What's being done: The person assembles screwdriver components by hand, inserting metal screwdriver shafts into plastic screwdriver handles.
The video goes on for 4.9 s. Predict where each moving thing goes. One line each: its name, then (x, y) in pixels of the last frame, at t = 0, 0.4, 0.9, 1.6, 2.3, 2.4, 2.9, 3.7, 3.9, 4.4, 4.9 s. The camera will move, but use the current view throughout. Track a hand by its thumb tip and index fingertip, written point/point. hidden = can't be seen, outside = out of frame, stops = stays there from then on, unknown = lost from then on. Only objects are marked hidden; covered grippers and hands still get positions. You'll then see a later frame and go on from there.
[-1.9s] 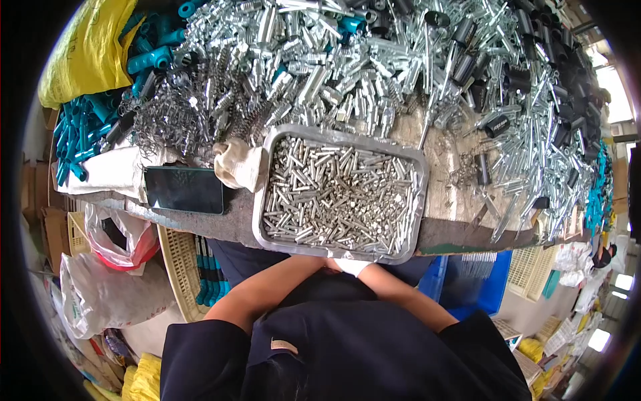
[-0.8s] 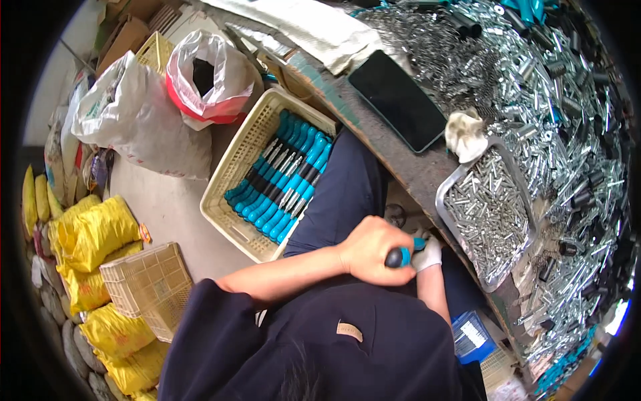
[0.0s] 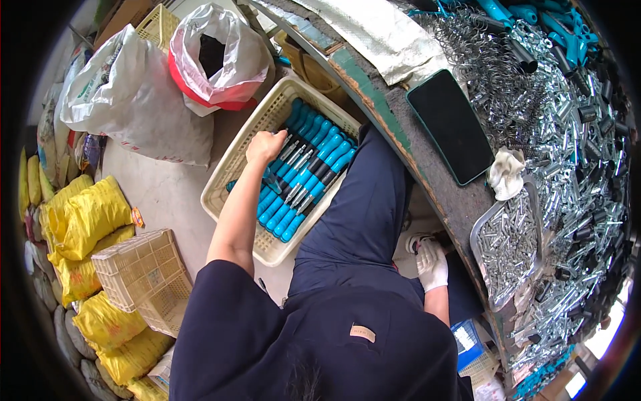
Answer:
teal and black screwdriver: (272, 170) (314, 131) hidden hidden hidden hidden hidden hidden hidden hidden hidden
metal screwdriver shaft with slotted barrel: hidden hidden hidden hidden (574, 287) (553, 287) (531, 234) (545, 274) (536, 284) (514, 269) (501, 259)
left hand: (285, 133)/(272, 143) (321, 126)/(304, 130) (298, 128)/(302, 131) (453, 240)/(459, 179) (517, 287)/(540, 265) (525, 293)/(551, 272) (522, 252)/(526, 233) (535, 297)/(547, 273) (529, 299)/(537, 282) (504, 277)/(510, 266) (501, 269)/(486, 258)
right hand: (439, 246)/(427, 240) (435, 249)/(424, 245) (423, 275)/(419, 269) (549, 287)/(552, 282) (575, 297)/(576, 293) (560, 295)/(562, 289) (549, 169)/(547, 165) (540, 284)/(519, 278) (525, 291)/(511, 283) (556, 258)/(557, 254) (568, 273)/(571, 273)

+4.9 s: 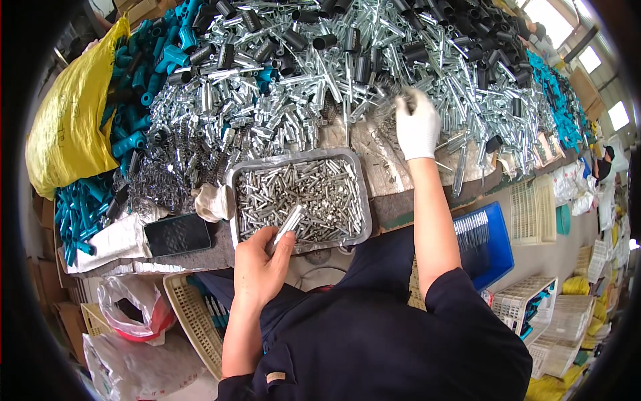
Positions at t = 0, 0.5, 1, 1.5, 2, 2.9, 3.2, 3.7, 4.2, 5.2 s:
metal screwdriver shaft with slotted barrel: (287, 226) (289, 211) (289, 211) (288, 212) (278, 165) (286, 136) (301, 145) (302, 146) (291, 135) (313, 118)
thin coil spring: hidden hidden hidden (377, 90) (354, 111) (378, 138) (339, 150) (334, 150) (335, 160) (347, 165)
left hand: (289, 233)/(281, 240) (287, 225)/(290, 232) (285, 223)/(291, 233) (286, 224)/(290, 233) (289, 173)/(292, 177) (323, 153)/(308, 155) (347, 168)/(323, 145) (332, 159)/(327, 141) (319, 149)/(323, 140) (334, 127)/(329, 134)
right hand: (400, 99)/(407, 92) (391, 100)/(387, 97) (394, 145)/(408, 142) (373, 83)/(377, 88) (361, 107)/(360, 110) (382, 142)/(384, 125) (366, 155)/(364, 142) (362, 153)/(333, 175) (346, 164)/(335, 165) (363, 148)/(345, 150)

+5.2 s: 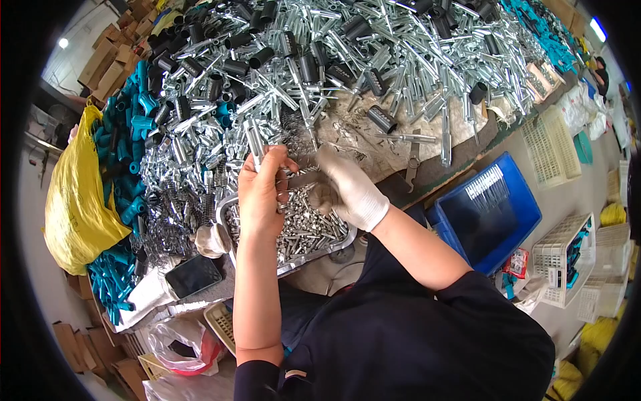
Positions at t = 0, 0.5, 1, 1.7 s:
metal screwdriver shaft with slotted barrel: (255, 146) (238, 128) (315, 215) (341, 240)
thin coil spring: (303, 178) (337, 161) (371, 196) (373, 231)
left hand: (277, 148)/(277, 155) (263, 131)/(252, 130) (296, 223)/(291, 217) (340, 252)/(341, 224)
right hand: (313, 156)/(298, 164) (331, 165)/(327, 143) (364, 205)/(353, 187) (353, 246)/(345, 236)

